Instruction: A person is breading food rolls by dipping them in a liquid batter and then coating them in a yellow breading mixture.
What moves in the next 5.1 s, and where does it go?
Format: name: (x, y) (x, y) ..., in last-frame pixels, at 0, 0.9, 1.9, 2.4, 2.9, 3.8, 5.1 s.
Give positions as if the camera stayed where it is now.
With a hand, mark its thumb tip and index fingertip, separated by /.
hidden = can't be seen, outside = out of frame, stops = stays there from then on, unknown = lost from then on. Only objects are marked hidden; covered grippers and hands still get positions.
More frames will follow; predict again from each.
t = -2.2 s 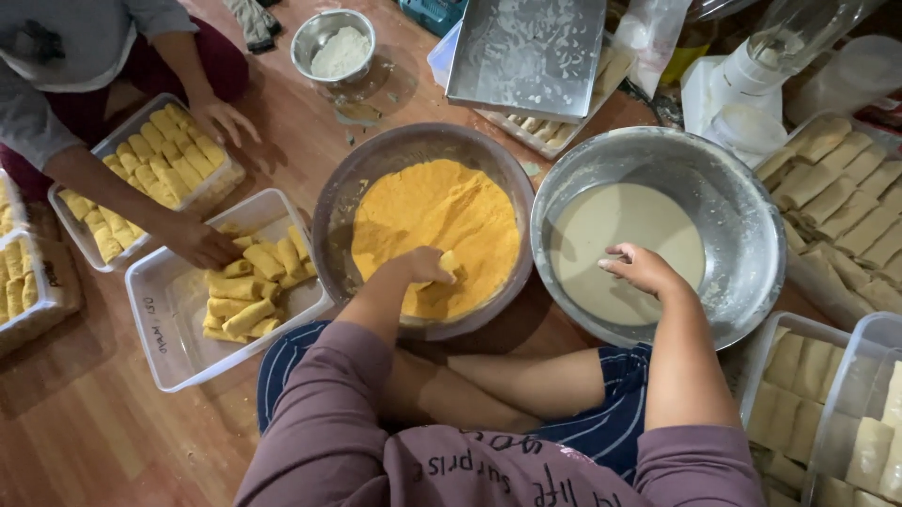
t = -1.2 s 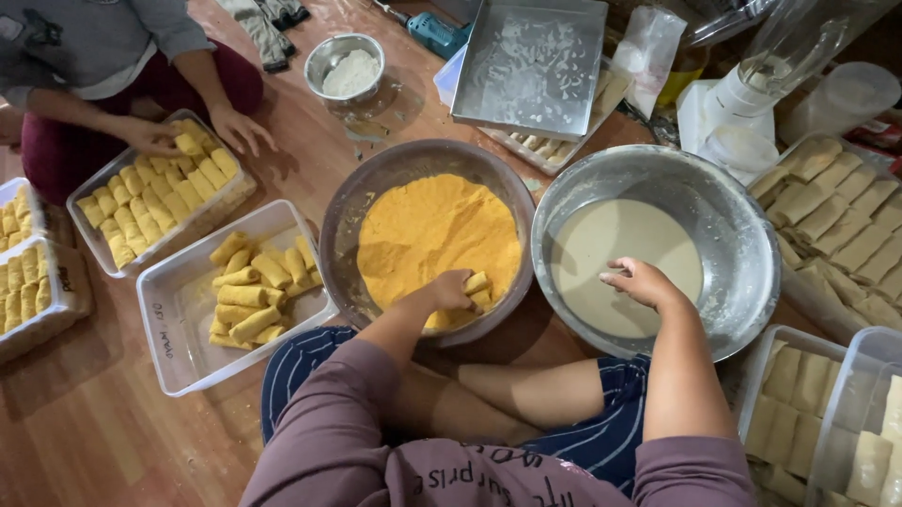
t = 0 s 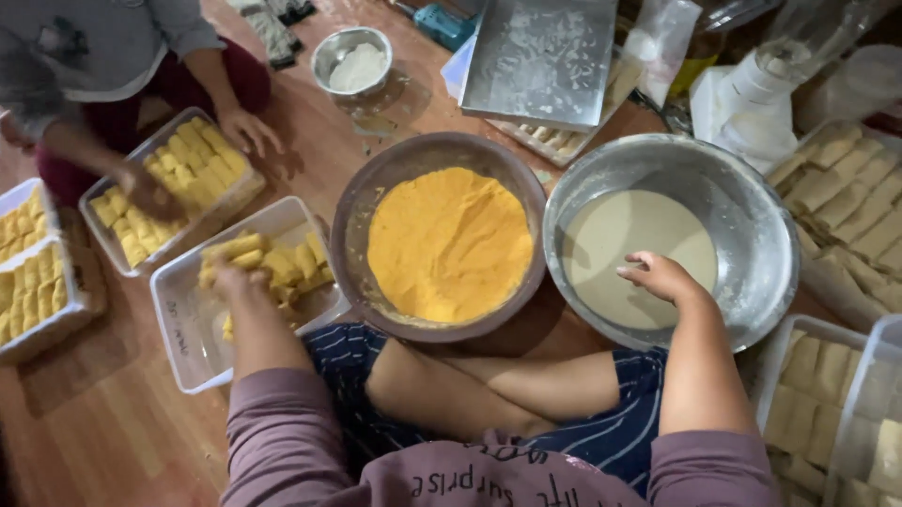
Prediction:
food roll: hidden outside hidden hidden hidden (635, 234) (668, 249)
left hand: (219, 249)/(224, 268) (356, 210)/(332, 192) (441, 226)/(425, 202) (458, 225)/(447, 202) (460, 234)/(452, 212) (469, 244)/(461, 221) (481, 280)/(489, 251)
right hand: (623, 271)/(631, 258) outside (680, 256)/(691, 251) (676, 229)/(687, 229) (643, 203)/(653, 195) (622, 246)/(624, 236) (633, 249)/(658, 230)

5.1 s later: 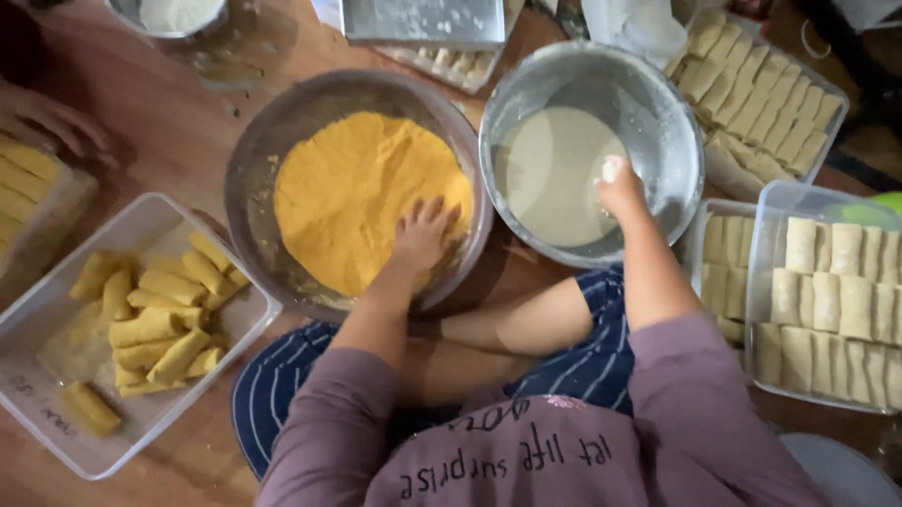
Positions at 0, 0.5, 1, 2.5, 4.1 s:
food roll: (612, 175) (390, 144) stops
food roll: hidden hidden (821, 253) (591, 158) hidden
left hand: (444, 238)/(446, 206) (452, 218)/(430, 226) (419, 210)/(404, 201) (420, 244)/(410, 237) (449, 223)/(440, 210)
right hand: (589, 180)/(608, 157) (505, 207)/(503, 204) (797, 252)/(830, 260) (577, 158)/(583, 139) unknown

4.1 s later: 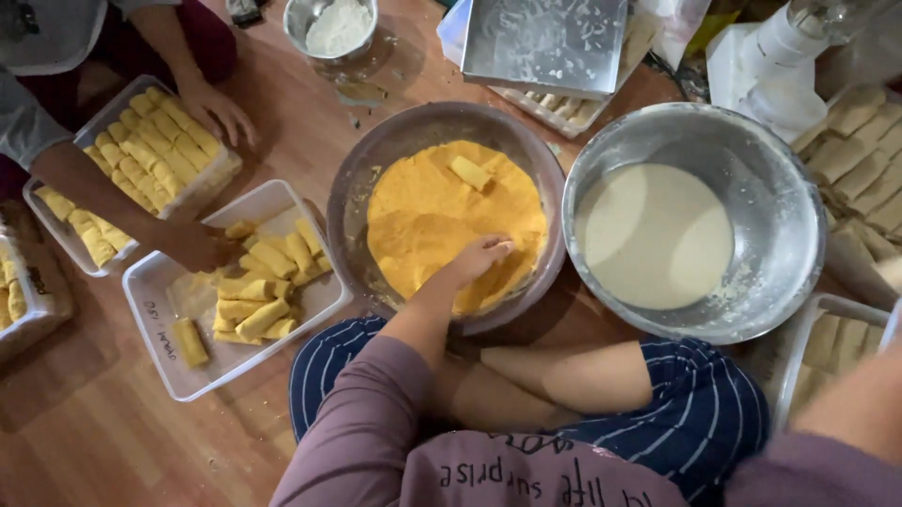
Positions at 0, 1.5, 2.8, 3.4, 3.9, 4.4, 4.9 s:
food roll: hidden (541, 275) (513, 265) (508, 184) stops
food roll: hidden hidden (883, 251) (651, 228) (662, 182) (482, 266) (482, 266)
left hand: (511, 250)/(505, 236) (501, 251)/(495, 266) (497, 277)/(505, 255) (522, 274)/(523, 251) (467, 274)/(460, 269) (491, 280)/(485, 268) (452, 224)/(420, 219)

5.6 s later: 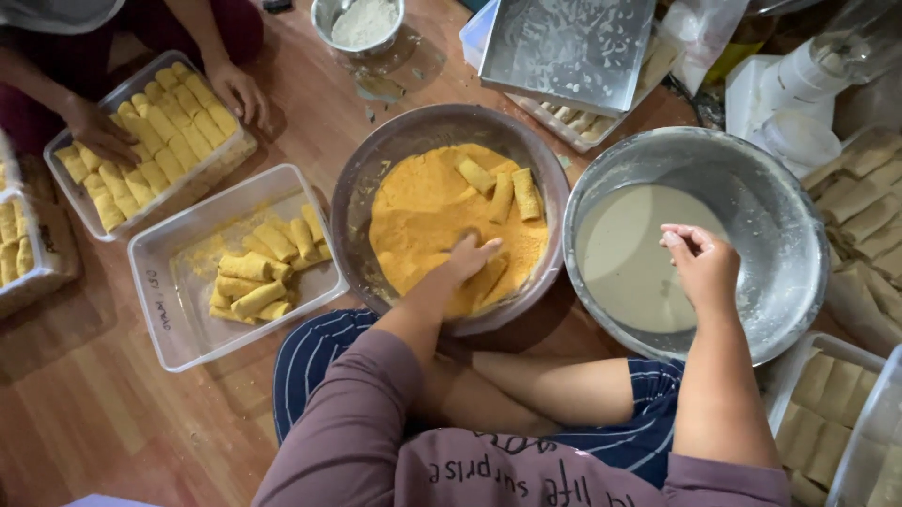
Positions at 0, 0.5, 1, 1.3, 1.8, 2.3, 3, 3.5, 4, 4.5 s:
food roll: (475, 175) hidden hidden hidden hidden (470, 229) (466, 244) (387, 172) (206, 266) hidden
food roll: (500, 197) hidden hidden hidden hidden hidden hidden (377, 193) hidden hidden
food roll: (526, 193) (526, 193) (526, 193) (517, 201) (418, 243) (418, 243) (418, 243) (418, 243) (418, 243) (446, 240)
left hand: (496, 242)/(478, 240) (522, 172)/(504, 159) (498, 179)/(476, 184) (508, 208)/(495, 202) (485, 180)/(494, 190) (482, 247)/(480, 219) (465, 263)/(460, 241) (368, 180)/(374, 185) (238, 220)/(231, 229) (443, 251)/(432, 243)
right hand: (670, 239)/(667, 232) (656, 233)/(656, 230) (659, 229)/(655, 225) (655, 231)/(651, 228) (647, 233)/(645, 230) (639, 235)/(639, 232) (638, 239)/(635, 233) (638, 239)/(633, 234) (644, 248)/(640, 241) (646, 245)/(644, 237)

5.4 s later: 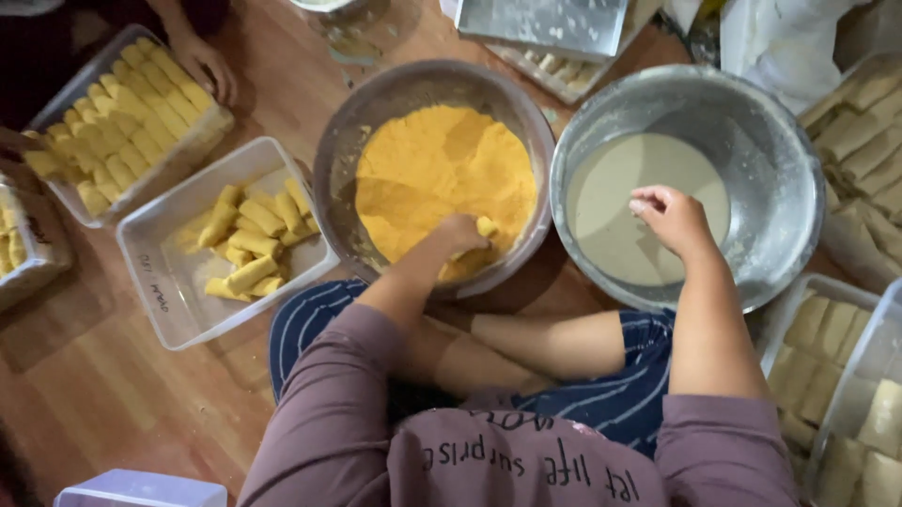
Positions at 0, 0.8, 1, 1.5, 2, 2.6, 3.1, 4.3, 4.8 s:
food roll: (485, 228) (473, 219) (435, 170) hidden hidden hidden hidden hidden hidden
food roll: hidden (494, 220) (453, 157) hidden hidden hidden hidden hidden hidden
food roll: hidden hidden hidden hidden outside (759, 215) (654, 193) (498, 238) (499, 231)
left hand: (491, 250)/(473, 236) (485, 231)/(485, 215) (446, 171)/(451, 172) (283, 234)/(267, 230) (359, 145)/(350, 143) (448, 166)/(430, 151) (485, 196)/(472, 171) (488, 215)/(491, 228) (483, 198)/(471, 187)
right hand: (638, 208)/(635, 198) (641, 217)/(641, 205) (643, 217)/(640, 205) (678, 230)/(682, 219) outside (761, 219)/(776, 221) (652, 186)/(660, 182) (530, 216)/(524, 208) outside

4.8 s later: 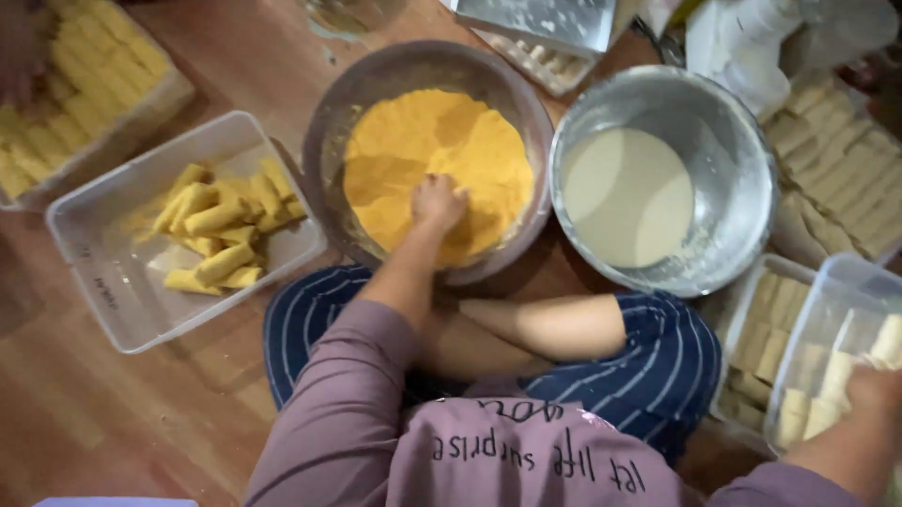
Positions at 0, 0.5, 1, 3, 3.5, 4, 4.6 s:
food roll: (484, 229) (485, 221) (442, 185) (211, 165) stops
food roll: hidden hidden (626, 206) hidden hidden (474, 242) (480, 184)
left hand: (470, 196)/(457, 184) (473, 235)/(465, 221) (449, 191)/(447, 184) (489, 196)/(470, 191) (475, 204)/(465, 200) (492, 235)/(481, 223) (487, 193)/(481, 175)
right hand: (867, 345)/(875, 356) outside/(901, 354) (629, 202)/(636, 202) unknown

